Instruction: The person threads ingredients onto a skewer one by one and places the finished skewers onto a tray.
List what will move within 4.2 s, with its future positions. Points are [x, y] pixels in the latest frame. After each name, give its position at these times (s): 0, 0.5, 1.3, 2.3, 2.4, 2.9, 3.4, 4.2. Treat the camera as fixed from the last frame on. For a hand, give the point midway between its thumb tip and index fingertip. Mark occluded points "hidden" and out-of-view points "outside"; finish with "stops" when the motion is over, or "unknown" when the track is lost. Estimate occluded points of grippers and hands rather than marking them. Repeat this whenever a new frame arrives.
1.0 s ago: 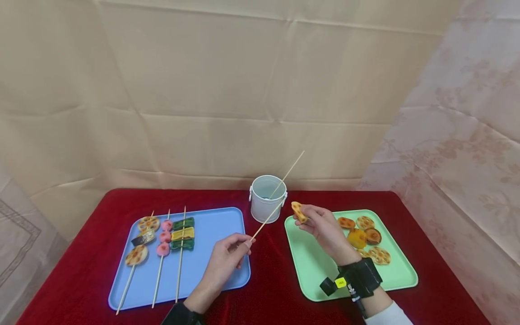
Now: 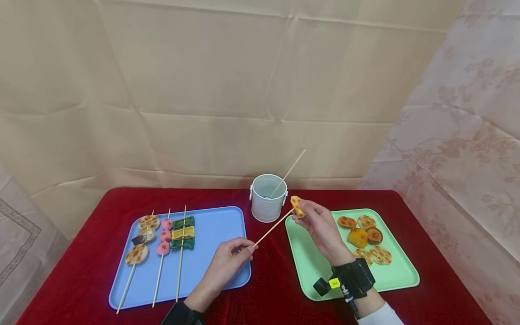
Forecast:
wooden skewer: [260, 240] [261, 242] [263, 239] [263, 237] [263, 236] [262, 235] [259, 233] [253, 230]
small yellow lotus root slice: [297, 206] [292, 206] [274, 219] [263, 230] [261, 232] [261, 233] [258, 231] [252, 230]
right hand: [299, 202] [295, 204] [277, 217] [268, 229] [266, 231] [271, 226] [315, 204] [345, 216]

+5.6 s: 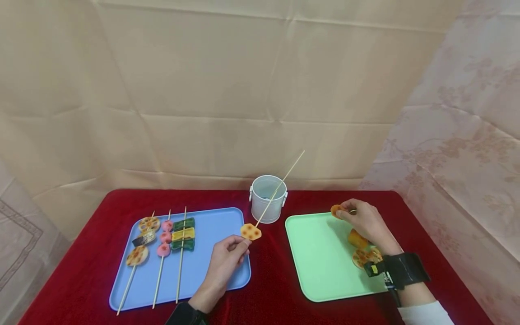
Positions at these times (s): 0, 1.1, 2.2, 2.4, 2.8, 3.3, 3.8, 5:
wooden skewer: [253, 231] [255, 234] [260, 240] [260, 240] [259, 241] stops
small yellow lotus root slice: [251, 232] [253, 234] [259, 239] stops
orange grilled food piece: [337, 210] [305, 199] [291, 198] [288, 200] [282, 207] [270, 219] [264, 226] [264, 226]
right hand: [339, 211] [310, 201] [296, 199] [293, 200] [288, 204] [275, 217] [270, 225] [269, 224]

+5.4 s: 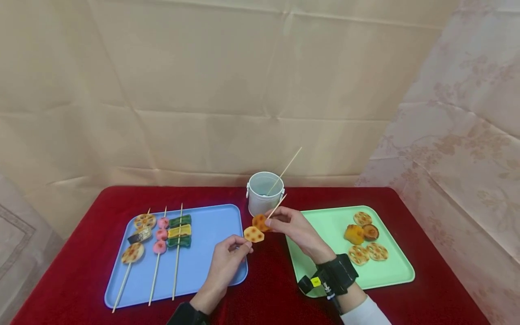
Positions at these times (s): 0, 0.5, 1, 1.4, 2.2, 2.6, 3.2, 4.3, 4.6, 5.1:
yellow corn chunk: [354, 234] [354, 234] [354, 234] [354, 234] [354, 232] [354, 232] [339, 223] [302, 203] [298, 200] [297, 196]
right hand: [266, 220] [270, 219] [308, 212] [336, 216] [347, 229] [348, 230] [335, 220] [305, 197] [302, 194] [301, 191]

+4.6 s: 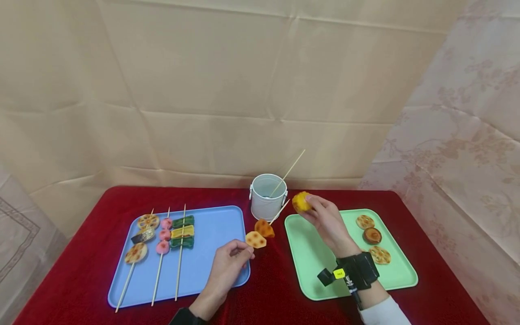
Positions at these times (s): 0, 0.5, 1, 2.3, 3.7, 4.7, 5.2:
yellow corn chunk: [301, 202] [300, 198] [296, 201] [276, 220] [268, 220] stops
right hand: [305, 196] [304, 193] [299, 195] [278, 212] [334, 222] [355, 258] [353, 259]

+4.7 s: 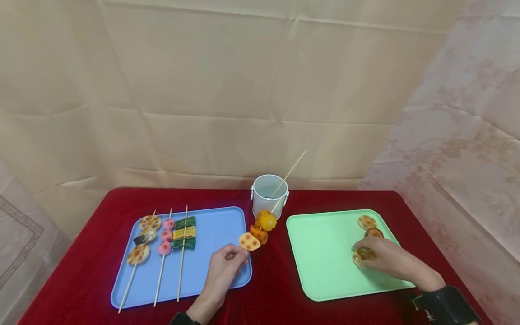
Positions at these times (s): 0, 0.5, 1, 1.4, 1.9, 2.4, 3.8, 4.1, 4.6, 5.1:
wooden skewer: [253, 238] [253, 238] [254, 237] [256, 237] [258, 239] [264, 244] [265, 246] [264, 245] [262, 243] [233, 240]
small yellow lotus root slice: [249, 241] [249, 241] [250, 240] [251, 240] [254, 242] [259, 247] [261, 249] [260, 248] [257, 246] [230, 243]
orange grilled food piece: [259, 234] [259, 233] [259, 233] [261, 233] [264, 235] [270, 240] [271, 242] [271, 241] [268, 239] [238, 233]
yellow corn chunk: [266, 220] [266, 220] [267, 219] [268, 218] [270, 221] [278, 227] [281, 229] [280, 228] [276, 225] [243, 218]
browned pale lotus root slice: [362, 257] [361, 257] [357, 256] [338, 239] [322, 217] [312, 208] [296, 210] [291, 213] [286, 210] [250, 202]
left hand: [249, 252] [248, 252] [249, 251] [250, 252] [252, 252] [258, 258] [259, 261] [259, 261] [257, 258] [230, 255]
right hand: [357, 258] [355, 259] [351, 252] [336, 233] [322, 212] [314, 202] [299, 203] [294, 207] [290, 211] [293, 212]

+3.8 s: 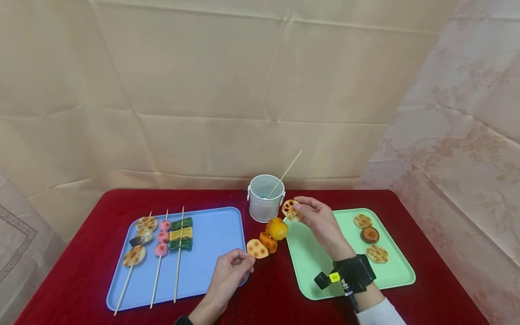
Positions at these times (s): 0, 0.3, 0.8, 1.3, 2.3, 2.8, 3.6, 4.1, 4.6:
wooden skewer: [262, 246] [261, 245] [258, 243] [230, 240] [205, 244] [225, 236] [232, 233] [225, 241] [206, 244]
small yellow lotus root slice: [258, 248] [257, 247] [254, 246] [227, 243] [203, 247] [222, 241] [228, 239] [221, 254] [204, 252]
orange grilled food piece: [268, 241] [267, 240] [265, 238] [235, 233] [207, 235] [229, 229] [235, 226] [226, 240] [206, 239]
yellow corn chunk: [277, 228] [276, 227] [273, 225] [239, 218] [206, 222] [232, 212] [236, 211] [226, 223] [205, 225]
browned pale lotus root slice: [292, 209] [287, 212] [283, 209] [247, 201] [208, 207] [236, 194] [239, 192] [226, 203] [206, 207]
left hand: [256, 260] [256, 260] [254, 258] [227, 255] [209, 258] [224, 253] [230, 250] [225, 260] [208, 260]
right hand: [295, 202] [290, 206] [287, 211] [289, 212] [284, 216] [242, 190] [241, 189] [230, 198] [243, 194]

